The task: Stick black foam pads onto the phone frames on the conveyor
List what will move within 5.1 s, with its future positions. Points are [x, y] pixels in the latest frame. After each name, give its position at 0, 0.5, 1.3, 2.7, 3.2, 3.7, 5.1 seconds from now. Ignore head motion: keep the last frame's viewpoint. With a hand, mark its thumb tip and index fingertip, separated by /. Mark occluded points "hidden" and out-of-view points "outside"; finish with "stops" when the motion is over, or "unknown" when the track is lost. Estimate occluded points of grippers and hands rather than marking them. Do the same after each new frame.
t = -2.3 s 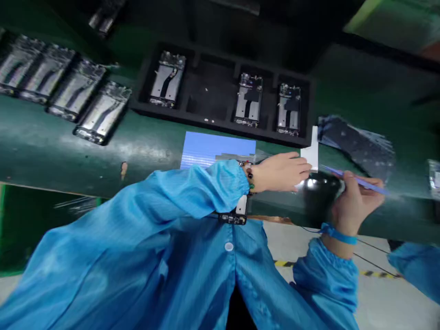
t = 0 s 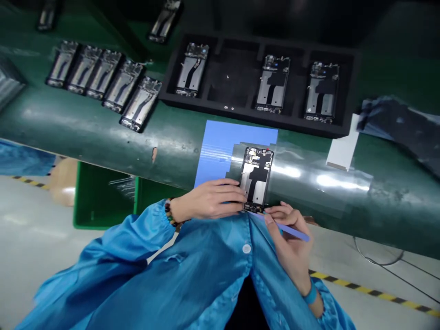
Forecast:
blue tweezers: [283, 227] [274, 223] [339, 199] [336, 197] [335, 196] [334, 195] [307, 147]
black and silver phone frame: [256, 179] [255, 179] [226, 77] [240, 82] stops
black and silver phone frame: [192, 70] [192, 70] [192, 70] [192, 70] [192, 70] [192, 70] [255, 189]
black and silver phone frame: [165, 20] [165, 20] [165, 20] [194, 1] [56, 78] [50, 112] [50, 112]
left hand: [240, 212]/[242, 209] [236, 208]/[237, 210] [211, 89]/[210, 88] [212, 9]/[195, 5] [73, 99]/[68, 94] [109, 79]/[118, 81] [256, 172]/[263, 161]
right hand: [265, 215]/[279, 228] [259, 212]/[271, 224] [325, 185]/[335, 198] [321, 181]/[332, 196] unknown

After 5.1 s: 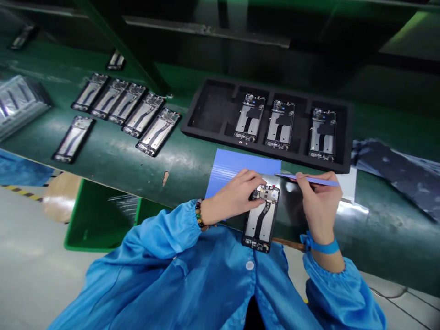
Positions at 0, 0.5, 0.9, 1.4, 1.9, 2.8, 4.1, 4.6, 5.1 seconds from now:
blue tweezers: [309, 180] [308, 204] [302, 204] [355, 212] [403, 222] [413, 239] [300, 265] [289, 263] [290, 263]
left hand: [262, 200]/[269, 189] [263, 200]/[266, 189] [263, 199]/[267, 188] [258, 200]/[264, 198] [323, 219]/[322, 209] [313, 209]/[314, 196] [252, 250]/[251, 247] [250, 244]/[251, 245] [251, 244]/[251, 244]
right hand: [297, 173]/[311, 181] [296, 194]/[312, 205] [289, 197]/[304, 206] [351, 204]/[362, 215] [387, 212]/[407, 224] [388, 222]/[411, 237] [284, 254]/[299, 268] [275, 252]/[290, 266] [275, 253]/[289, 266]

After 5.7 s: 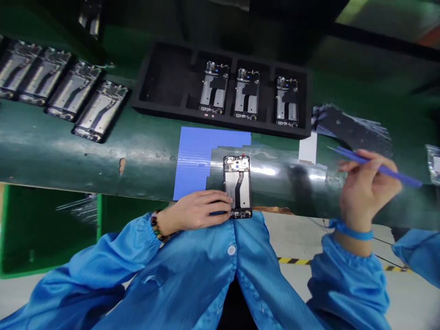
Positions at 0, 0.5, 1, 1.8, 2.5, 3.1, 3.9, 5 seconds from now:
blue tweezers: [377, 167] [355, 140] [326, 199] [332, 184] [312, 186] [288, 180] [276, 180] [308, 180]
black and silver phone frame: [237, 187] [238, 188] [238, 186] [239, 172] [239, 172] [241, 183] [240, 180] [165, 75]
clear film sheet with black pads: [354, 134] [349, 130] [316, 183] [297, 187] [301, 182] [284, 163] stops
black die-cut foam pad: hidden hidden [286, 180] [276, 183] [276, 181] [255, 170] [244, 171] [171, 70]
black die-cut foam pad: hidden hidden [301, 182] [291, 185] [291, 185] hidden hidden hidden
left hand: [225, 217]/[228, 218] [228, 218]/[230, 215] [234, 235]/[233, 213] [273, 202]/[269, 181] [271, 214]/[267, 189] [235, 164]/[241, 154] [236, 165]/[240, 156] [143, 100]/[163, 87]
right hand: [367, 159]/[355, 155] [340, 143]/[345, 134] [300, 196]/[304, 193] [312, 180]/[310, 175] [296, 180]/[309, 187] [275, 172]/[286, 182] [262, 170]/[270, 182] [294, 167]/[302, 174]

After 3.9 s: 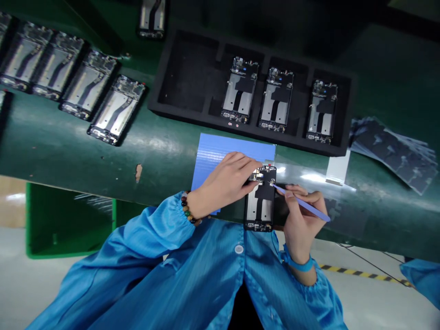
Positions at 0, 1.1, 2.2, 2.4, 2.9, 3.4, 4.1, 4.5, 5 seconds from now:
blue tweezers: [302, 204] [339, 207] [286, 92] [308, 52] [310, 178] [323, 164] [302, 164] [296, 193] [320, 201]
black and silver phone frame: [240, 90] [240, 90] [258, 48] [276, 9] [320, 31] stops
black and silver phone frame: [261, 197] [189, 73] [208, 30] outside [280, 23] stops
black and silver phone frame: [153, 16] [153, 16] hidden outside [269, 196] [250, 206] [254, 201] [253, 207] [253, 206]
black foam tray with four slots: [253, 92] [253, 92] [275, 65] [295, 22] [334, 38] stops
black die-cut foam pad: [266, 188] [195, 67] [209, 33] outside hidden hidden hidden hidden hidden
left hand: [257, 180]/[262, 170] [164, 103]/[186, 88] outside outside [254, 210]/[260, 179] [255, 187]/[253, 169] [256, 191]/[262, 175] [251, 188]/[255, 181] [248, 190]/[253, 188]
right hand: [287, 190]/[294, 203] [323, 191]/[330, 198] [274, 99]/[272, 94] [285, 68]/[289, 57] [288, 176]/[287, 168] [326, 160]/[315, 148] [286, 160]/[299, 164] [276, 186]/[290, 193] [300, 192]/[311, 196]

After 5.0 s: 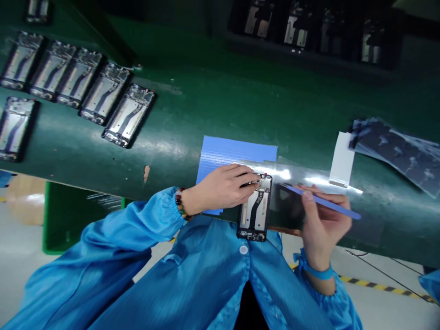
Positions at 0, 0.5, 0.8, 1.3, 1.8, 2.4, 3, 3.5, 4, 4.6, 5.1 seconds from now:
blue tweezers: [323, 202] [358, 216] [361, 221] [327, 216] [297, 210] [297, 211] [299, 212] [299, 213] [297, 212] [315, 198] [289, 209]
clear film sheet with black pads: [340, 215] [340, 215] [331, 213] stops
black die-cut foam pad: hidden [313, 206] [314, 204] [283, 197] [260, 197] stops
left hand: [251, 191]/[255, 189] [283, 227]/[281, 217] [292, 245]/[295, 219] [250, 187]/[258, 176] [250, 188]/[259, 175] [250, 189]/[259, 176] [251, 188]/[258, 177] [251, 189]/[260, 177] [251, 190]/[259, 178] [244, 198]/[258, 185] [231, 232]/[237, 220]
right hand: [302, 193]/[313, 197] [342, 204]/[353, 213] [345, 209]/[359, 220] [314, 205]/[328, 218] [282, 199]/[295, 212] [283, 200]/[296, 213] [285, 201]/[298, 214] [284, 202]/[298, 215] [281, 200]/[295, 213] [306, 188]/[310, 192] [272, 201]/[285, 206]

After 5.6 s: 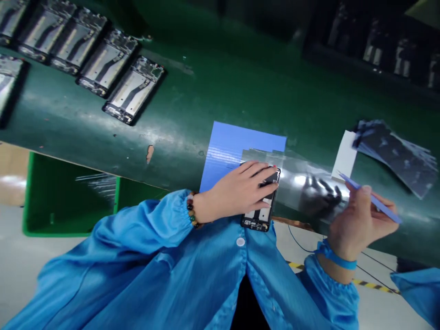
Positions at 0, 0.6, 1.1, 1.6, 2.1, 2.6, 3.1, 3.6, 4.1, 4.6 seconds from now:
blue tweezers: [371, 198] [384, 202] [372, 200] [371, 199] [390, 209] [318, 210] [369, 189] [367, 186] [343, 219] [285, 241]
left hand: [266, 204]/[272, 184] [323, 193]/[331, 178] [312, 193]/[323, 179] [311, 192]/[323, 179] [307, 190]/[321, 177] [258, 199]/[259, 192] [283, 178]/[279, 172] [312, 175]/[319, 169] [298, 172]/[299, 173] [243, 228]/[242, 229]
right hand: [354, 188]/[360, 197] [379, 195]/[386, 206] [360, 188]/[367, 199] [358, 188]/[367, 200] [375, 195]/[386, 212] [306, 197]/[317, 211] [354, 174]/[370, 190] [354, 175]/[366, 189] [327, 206]/[339, 221] [271, 231]/[283, 242]

